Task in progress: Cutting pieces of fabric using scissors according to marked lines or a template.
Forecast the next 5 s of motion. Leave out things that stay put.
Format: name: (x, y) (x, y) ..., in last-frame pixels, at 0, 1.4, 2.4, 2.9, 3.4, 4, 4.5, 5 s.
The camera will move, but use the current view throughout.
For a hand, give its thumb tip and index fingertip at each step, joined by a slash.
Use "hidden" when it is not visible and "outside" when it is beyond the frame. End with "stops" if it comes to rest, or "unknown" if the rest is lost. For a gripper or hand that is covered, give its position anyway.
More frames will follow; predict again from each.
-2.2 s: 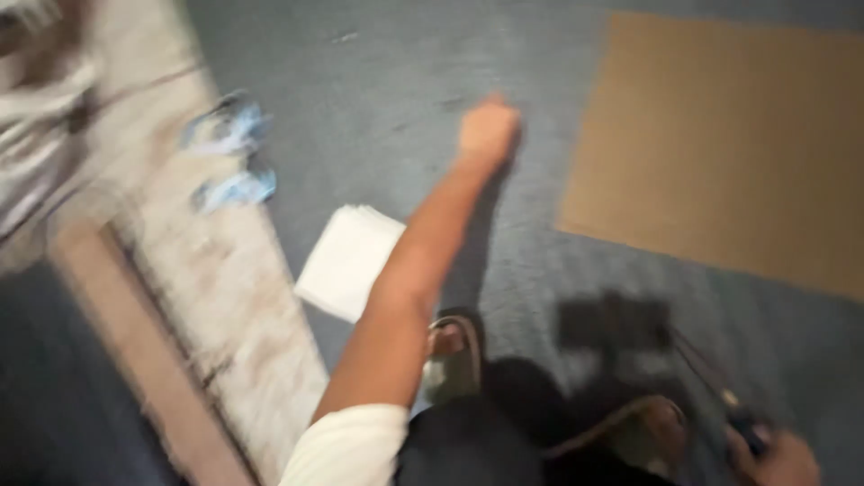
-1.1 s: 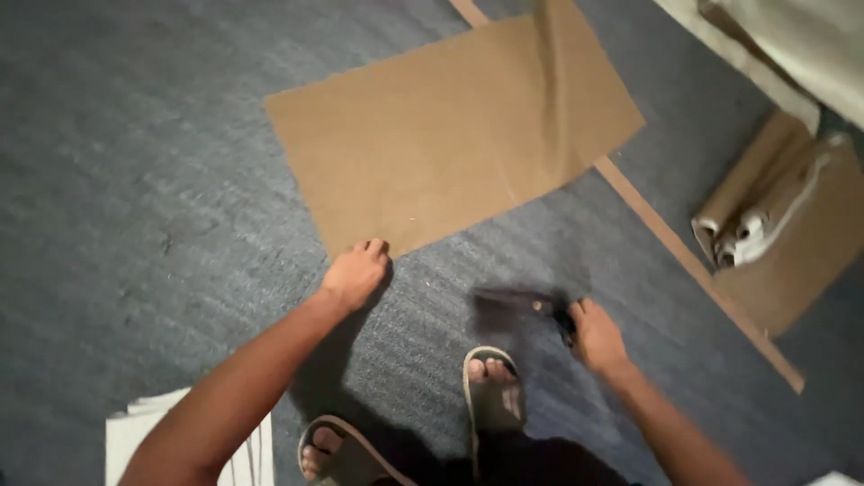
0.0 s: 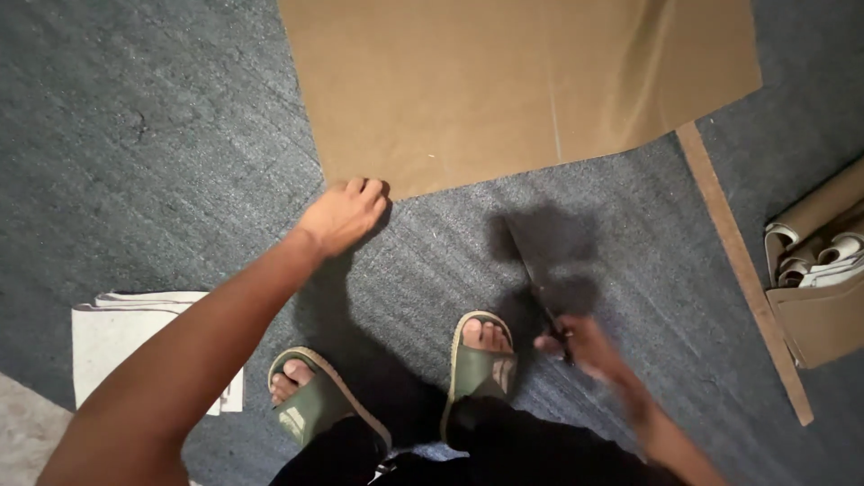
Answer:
large black-handled scissors: (536, 290) (508, 285) (493, 269) (478, 250) (451, 221) (437, 204) (428, 186) (413, 159)
large brown fabric sheet: (520, 68) (470, 112) (459, 100) (452, 85) (466, 80) (463, 75) (459, 63) (464, 71)
left hand: (363, 217)/(374, 197) (384, 272)/(394, 258) (394, 275)/(397, 257) (394, 278)/(398, 259) (395, 282)/(395, 263) (392, 280)/(396, 262) (401, 284)/(397, 261) (394, 282)/(396, 263)
right hand: (542, 340)/(553, 342) (512, 329)/(518, 331) (494, 311)/(500, 312) (491, 291)/(493, 301) (459, 267)/(478, 281) (439, 240)/(458, 255) (436, 224)/(452, 240) (418, 195)/(436, 215)

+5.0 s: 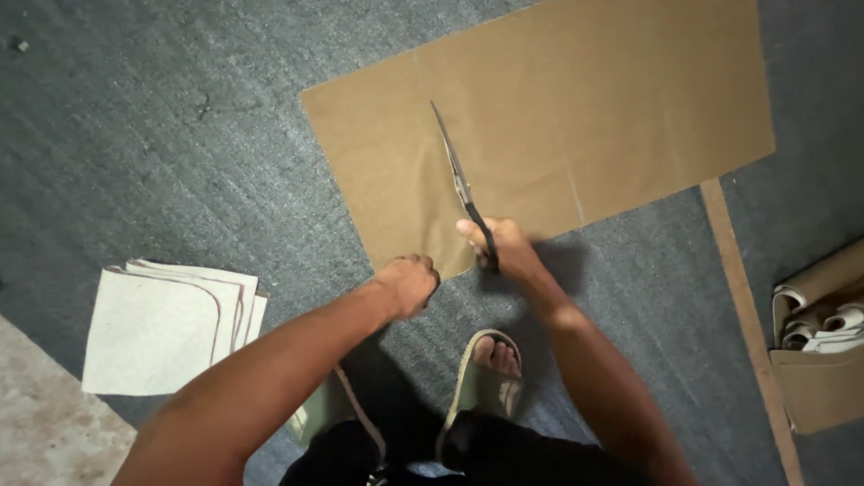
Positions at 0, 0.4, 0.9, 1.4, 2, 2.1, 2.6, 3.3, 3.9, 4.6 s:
large black-handled scissors: (462, 188) (454, 156) (445, 144) (474, 180) (539, 259) (541, 270) (533, 288) (560, 306) (531, 320) (529, 310)
large brown fabric sheet: (547, 124) (557, 123) (558, 129) (603, 99) (603, 99) (603, 99) (603, 99) (590, 130) (527, 155) (523, 149)
brown fabric rectangle with white backing: hidden hidden hidden (352, 174) (206, 125) (206, 128) (239, 152) stops
left hand: (422, 304)/(426, 284) (424, 293)/(430, 284) (432, 291)/(435, 280) (315, 276)/(307, 267) (342, 166)/(330, 149) (330, 171)/(326, 157) (397, 262)/(400, 252) (467, 265)/(466, 258) (416, 267)/(420, 258) (415, 271)/(420, 260)
right hand: (462, 224)/(476, 246) (453, 193)/(467, 215) (442, 177)/(456, 202) (481, 223)/(499, 249) (540, 298)/(539, 316) (547, 308)/(546, 322) (524, 324)/(536, 335) (549, 345)/(553, 361) (529, 367)/(535, 370) (525, 350)/(529, 352)

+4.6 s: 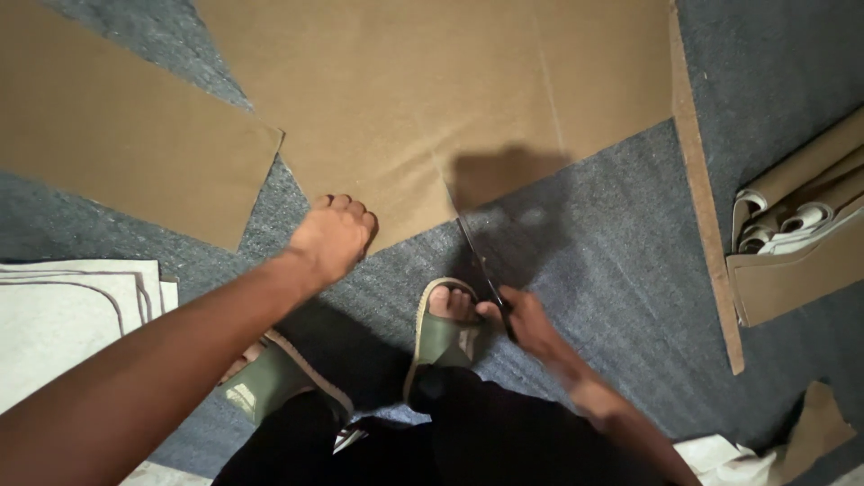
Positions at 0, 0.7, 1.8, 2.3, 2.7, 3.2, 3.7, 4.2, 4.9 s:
large black-handled scissors: (482, 265) (456, 223) (422, 148) (420, 138) (424, 141) (407, 96) (387, 57) (494, 108) (512, 133)
large brown fabric sheet: (466, 88) (442, 79) (448, 72) (444, 66) (448, 70) (451, 64) (453, 62) (458, 65) (515, 51)
brown fabric rectangle with white backing: (121, 124) (121, 124) (121, 124) (121, 124) (121, 124) (121, 124) (121, 124) (121, 124) (114, 142)
left hand: (355, 240)/(358, 227) (351, 241)/(356, 226) (353, 241)/(358, 225) (356, 248)/(360, 228) (357, 247)/(362, 228) (357, 241)/(364, 222) (361, 241)/(364, 224) (364, 247)/(366, 227) (294, 197)/(287, 188)
right hand: (481, 306)/(485, 307) (464, 260)/(470, 266) (437, 202)/(449, 218) (432, 191)/(445, 211) (429, 189)/(443, 207) (417, 148)/(430, 171) (394, 105)/(411, 133) (478, 158)/(508, 167) (425, 193)/(428, 177)

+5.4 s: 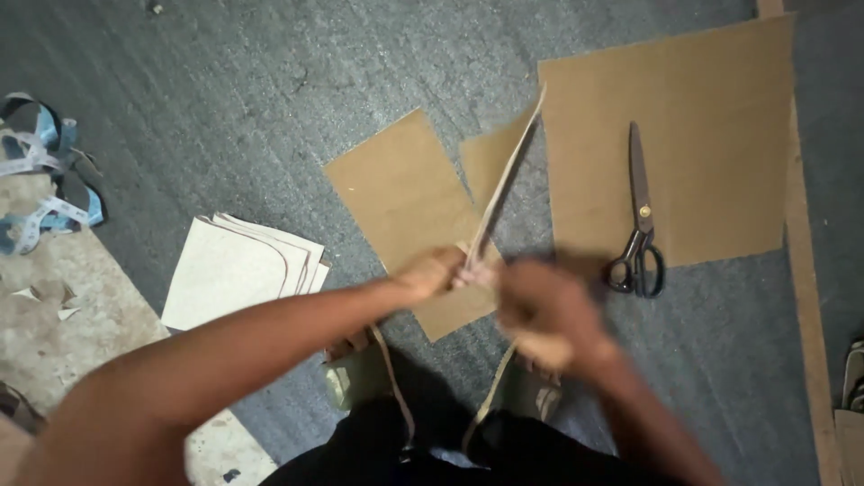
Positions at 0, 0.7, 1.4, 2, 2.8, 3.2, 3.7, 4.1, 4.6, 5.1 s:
brown fabric rectangle with white backing: (409, 219) (397, 192) (397, 192) (397, 192) hidden hidden hidden hidden hidden hidden
brown fabric rectangle with white backing: (499, 182) (434, 272) (437, 286) (427, 218) (440, 222) (443, 226) (448, 231) (447, 214) (448, 224) (444, 234)
left hand: (466, 273)/(472, 269) (457, 308)/(448, 270) (392, 275)/(393, 265) (365, 168)/(358, 152) (405, 146)/(397, 126) (404, 143)/(394, 128) (409, 147)/(397, 134) (401, 139)/(392, 125) (402, 149)/(392, 136) (408, 152)/(397, 135)
right hand: (505, 312)/(497, 283) (457, 319)/(475, 311) (460, 322)/(476, 312) (489, 286)/(499, 276) (493, 302)/(498, 277) (496, 308)/(498, 287) (500, 306)/(508, 286) (523, 309)/(525, 308) (528, 303)/(544, 310) (516, 327)/(532, 323)

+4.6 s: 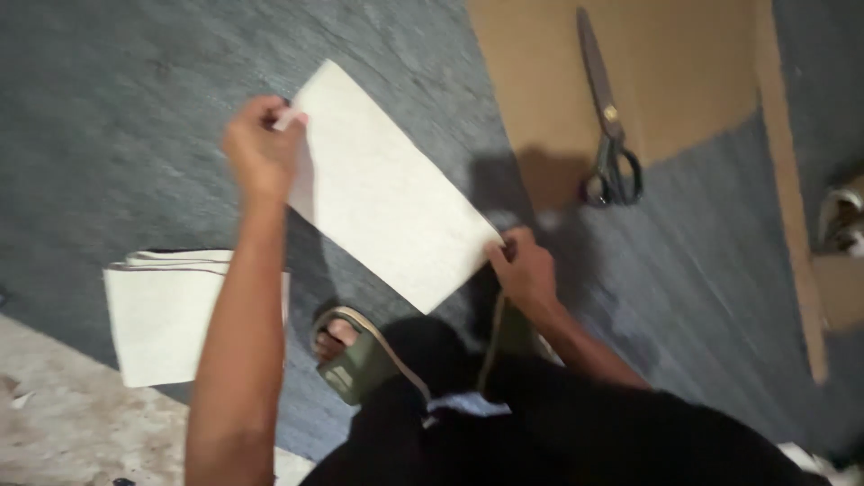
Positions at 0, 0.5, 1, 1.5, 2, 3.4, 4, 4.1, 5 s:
large black-handled scissors: (609, 113) (609, 113) (609, 113) (609, 113) (604, 111) (441, 162) (451, 156) (455, 154) (464, 109)
brown fabric rectangle with white backing: (385, 189) (384, 202) (381, 219) (377, 211) stops
left hand: (304, 120)/(286, 108) (311, 123)/(292, 106) (367, 156)/(361, 131) (378, 158)/(363, 128) (381, 163)/(358, 135) (375, 158)/(350, 130) (380, 163)/(358, 135) stops
right hand: (490, 246)/(506, 246) (484, 271)/(498, 262) (481, 282)/(496, 274) (543, 217)/(558, 201) (590, 180)/(600, 172) (454, 211)/(478, 215) (476, 195)/(492, 197) (481, 192)/(497, 193) (491, 134)/(508, 121)

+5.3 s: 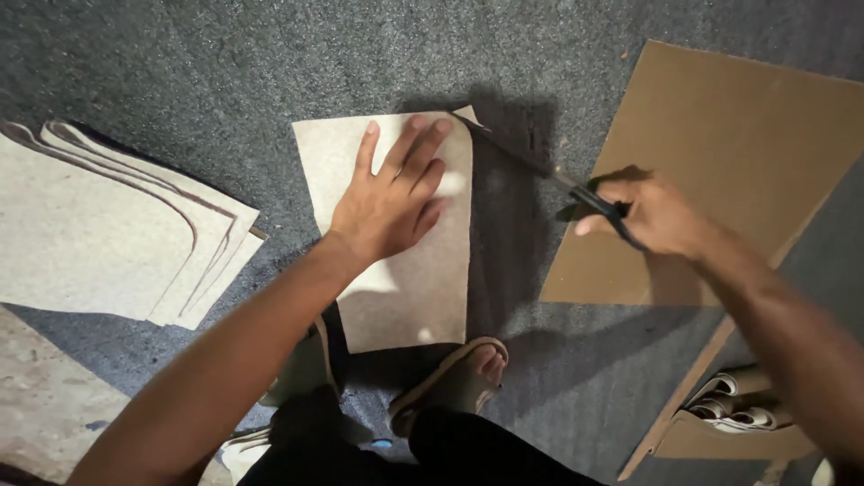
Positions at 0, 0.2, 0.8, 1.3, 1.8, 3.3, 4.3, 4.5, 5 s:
large black-handled scissors: (559, 177) (563, 164) (585, 131) (506, 249) (494, 248) (565, 159) (568, 137) (567, 130) (586, 168)
small white fabric corner scrap: (467, 115) (467, 115) (516, 25) hidden hidden hidden outside stops
right hand: (580, 233)/(595, 218) (596, 221)/(610, 206) (596, 199)/(621, 193) (502, 297)/(514, 305) (484, 292)/(494, 291) (591, 210)/(621, 199) (600, 189)/(619, 176) (604, 182)/(620, 153) (566, 232)/(573, 238)

